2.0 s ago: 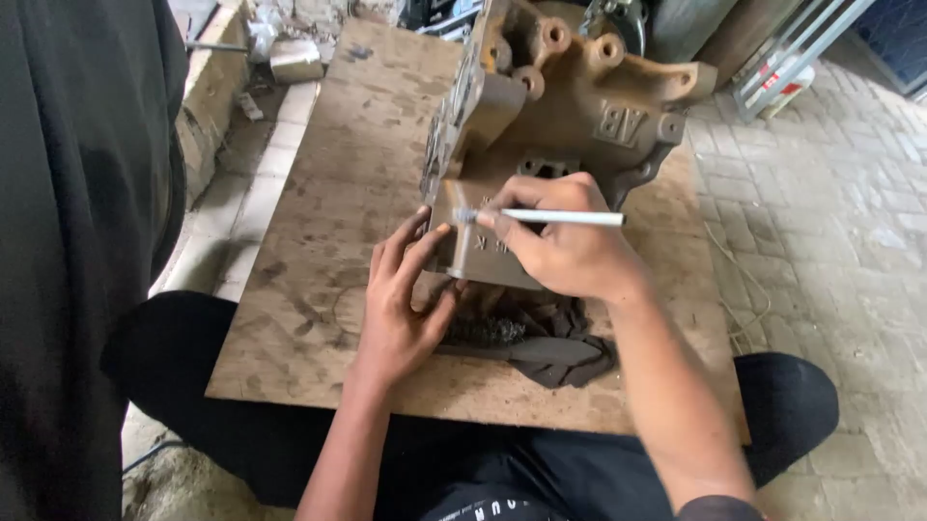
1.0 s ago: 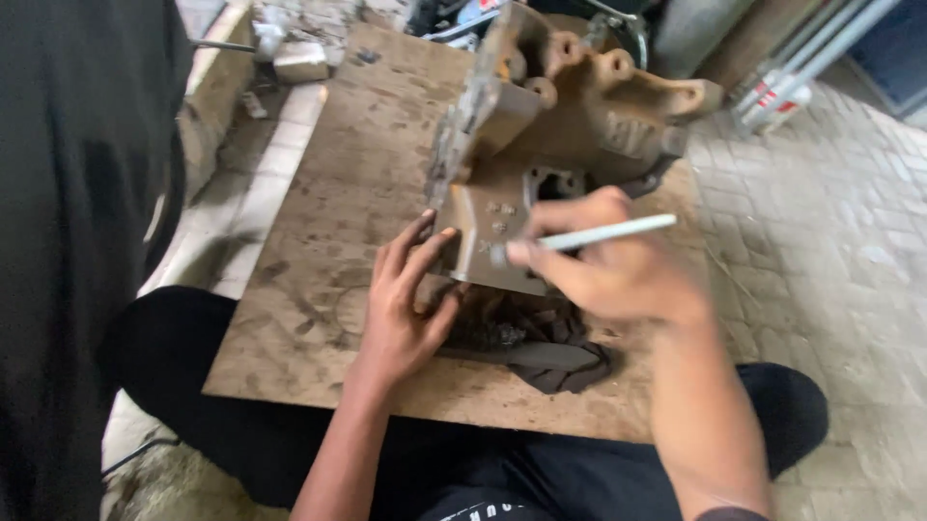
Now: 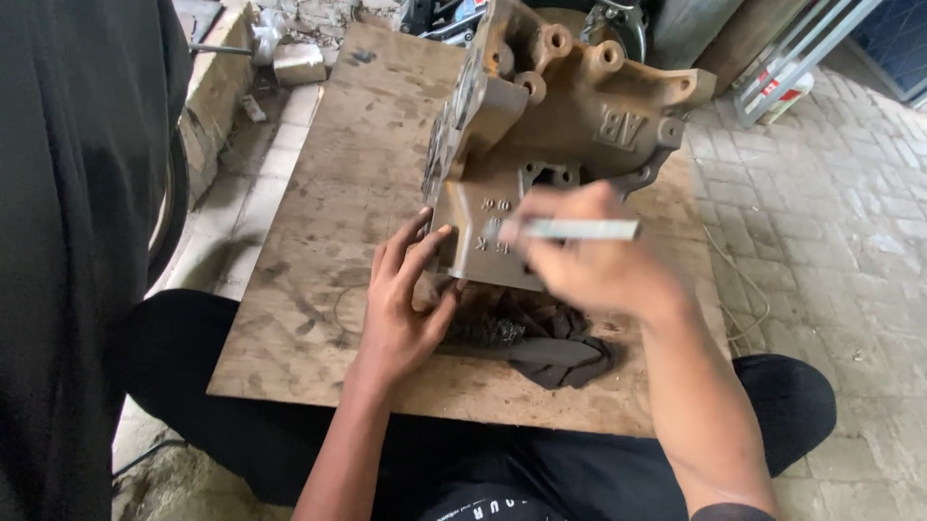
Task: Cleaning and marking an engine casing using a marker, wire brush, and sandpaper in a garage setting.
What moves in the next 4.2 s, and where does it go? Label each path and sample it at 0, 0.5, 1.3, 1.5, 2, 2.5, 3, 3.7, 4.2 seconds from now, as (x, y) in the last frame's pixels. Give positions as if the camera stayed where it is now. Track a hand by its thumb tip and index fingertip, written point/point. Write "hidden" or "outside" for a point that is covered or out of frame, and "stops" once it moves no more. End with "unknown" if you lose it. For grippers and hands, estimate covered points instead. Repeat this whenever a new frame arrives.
small wire brush with a thin pale metal handle: (562, 229) (549, 249) (546, 345) (472, 344) (466, 224) (459, 239) (426, 212) (451, 250) (429, 218)
left hand: (461, 280)/(451, 226) (460, 284)/(449, 228) (519, 344)/(520, 299) (493, 330)/(495, 298) (507, 193)/(507, 191) (489, 229)/(497, 229) (466, 201)/(474, 206) (486, 259)/(486, 265) (456, 215)/(464, 219)
right hand: (520, 232)/(511, 252) (516, 223)/(501, 239) (529, 343)/(512, 290) (499, 320)/(500, 285) (535, 272)/(539, 260) stops

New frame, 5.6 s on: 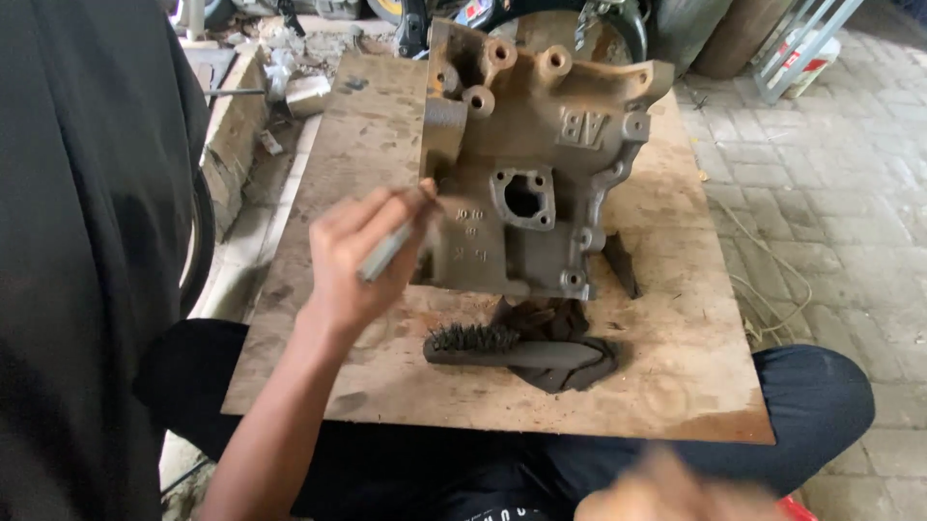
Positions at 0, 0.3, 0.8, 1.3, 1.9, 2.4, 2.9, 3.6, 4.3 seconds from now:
small wire brush with a thin pale metal handle: (395, 242) (398, 239) (412, 249) (440, 247) (482, 239) (470, 256) (399, 250) (424, 242) (464, 238)
left hand: (427, 212)/(438, 206) (428, 216)/(433, 217) (435, 233)/(442, 236) (423, 229)/(439, 222) (439, 205)/(470, 195) (434, 241)/(452, 237) (405, 204)/(422, 191) (434, 185)/(446, 188) (470, 194)/(481, 188)
right hand: (596, 341)/(595, 356) (635, 391)/(630, 403) (673, 470)/(673, 481) (724, 504)/(735, 513) (568, 250)/(557, 256) (552, 229)/(566, 226) stops

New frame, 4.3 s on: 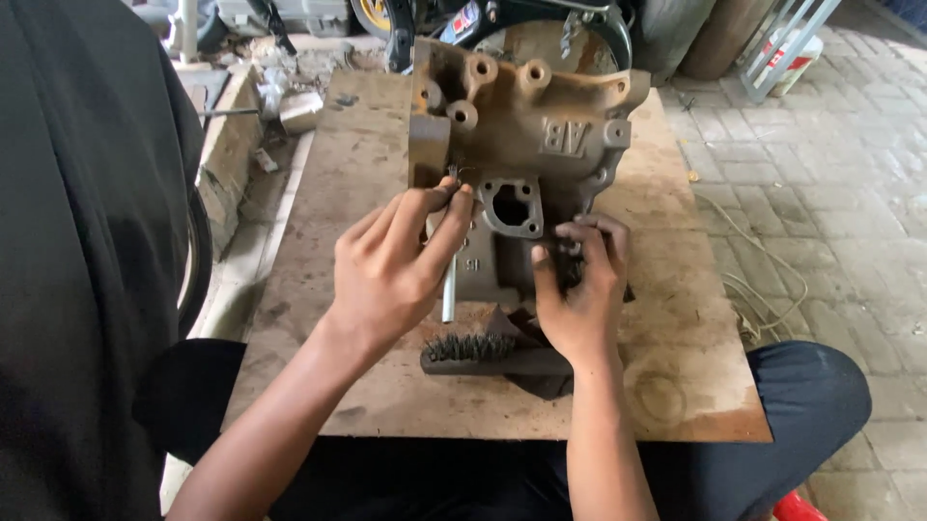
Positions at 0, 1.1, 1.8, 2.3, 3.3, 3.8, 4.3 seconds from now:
small wire brush with a thin pale metal handle: (452, 247) (441, 275) (396, 259) (389, 243) (363, 255) (381, 231) (390, 278)
left hand: (457, 204)/(468, 198) (453, 292)/(438, 313) (422, 248)/(435, 250) (433, 243)/(432, 238) (424, 250)/(426, 256) (429, 220)/(424, 223) (436, 270)/(437, 276)

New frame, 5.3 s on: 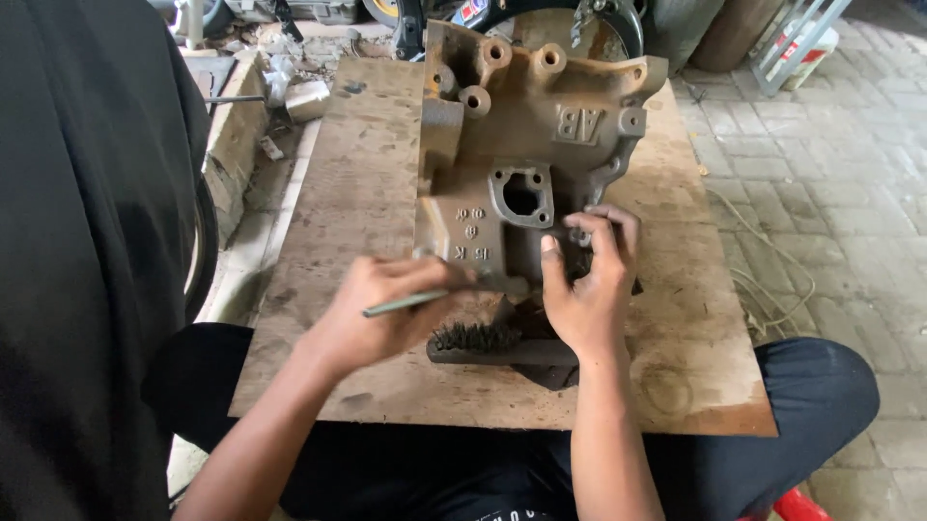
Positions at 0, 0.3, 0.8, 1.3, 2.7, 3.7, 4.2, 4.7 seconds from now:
small wire brush with a thin pale metal handle: (424, 297) (429, 292) (407, 241) (436, 284) (349, 228) (341, 232) (373, 256) (365, 252)
left hand: (462, 288)/(464, 292) (449, 280)/(462, 283) (439, 219)/(443, 220) (459, 279)/(463, 283) (392, 231)/(400, 226) (381, 204)/(385, 211) (409, 228)/(410, 232) (394, 225)/(402, 221)

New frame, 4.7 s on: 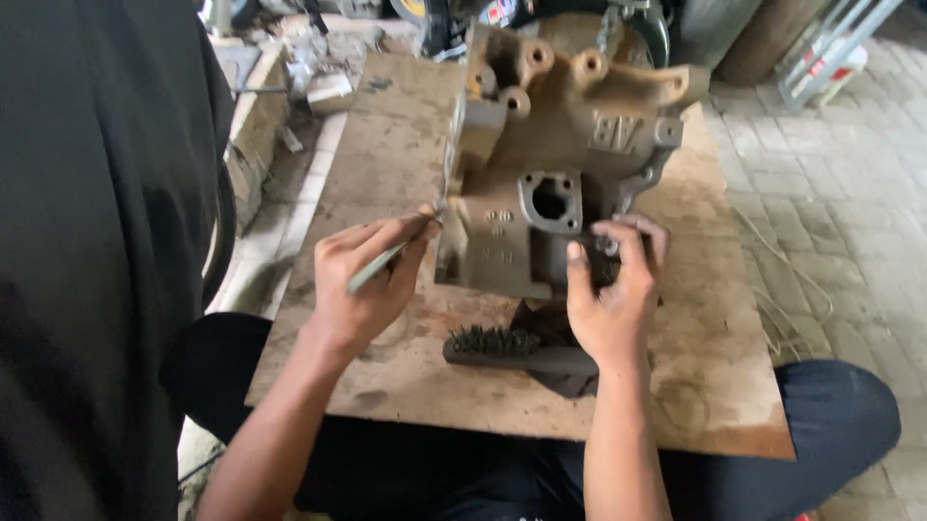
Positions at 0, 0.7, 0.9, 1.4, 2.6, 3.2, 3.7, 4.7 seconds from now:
small wire brush with a thin pale metal handle: (394, 252) (395, 253) (406, 244) (413, 257) (434, 260) (452, 263) (427, 240) (271, 205)
left hand: (424, 226)/(432, 223) (434, 255)/(435, 260) (441, 222)/(452, 228) (447, 267)/(451, 268) (444, 282)/(418, 294) (464, 252)/(457, 251) (445, 256)/(437, 256) (321, 191)/(331, 205)

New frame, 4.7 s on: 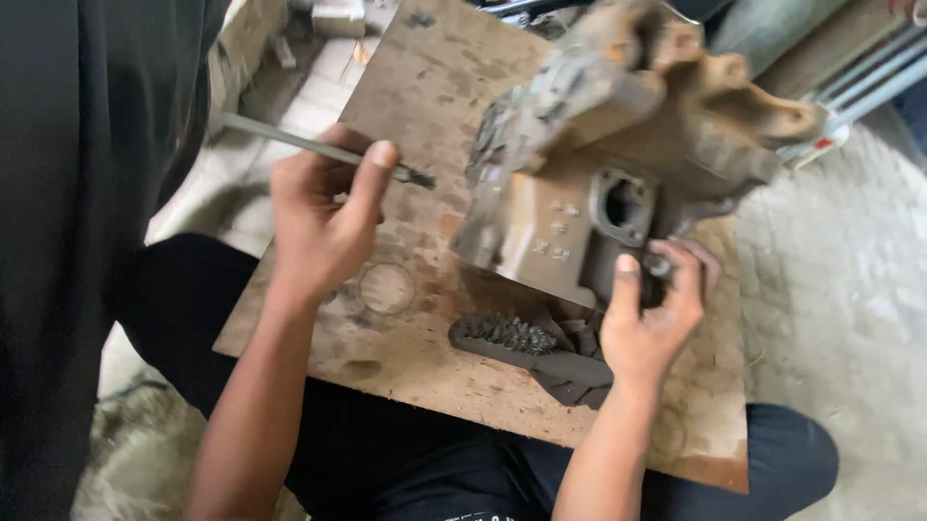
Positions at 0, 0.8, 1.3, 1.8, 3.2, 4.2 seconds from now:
small wire brush with a thin pale metal handle: (327, 151) (409, 205) (384, 187) (437, 188) (425, 198) (386, 197)
left hand: (386, 147)/(390, 165) (416, 220)/(396, 236) (429, 179)/(439, 202) (467, 198)/(466, 220) (455, 200)/(464, 225) (416, 187)/(431, 201)
right hand: (623, 255)/(645, 242) (655, 257)/(679, 240) (654, 262)/(677, 248) (653, 261)/(675, 245) (651, 269)/(673, 253) (635, 265)/(661, 248)

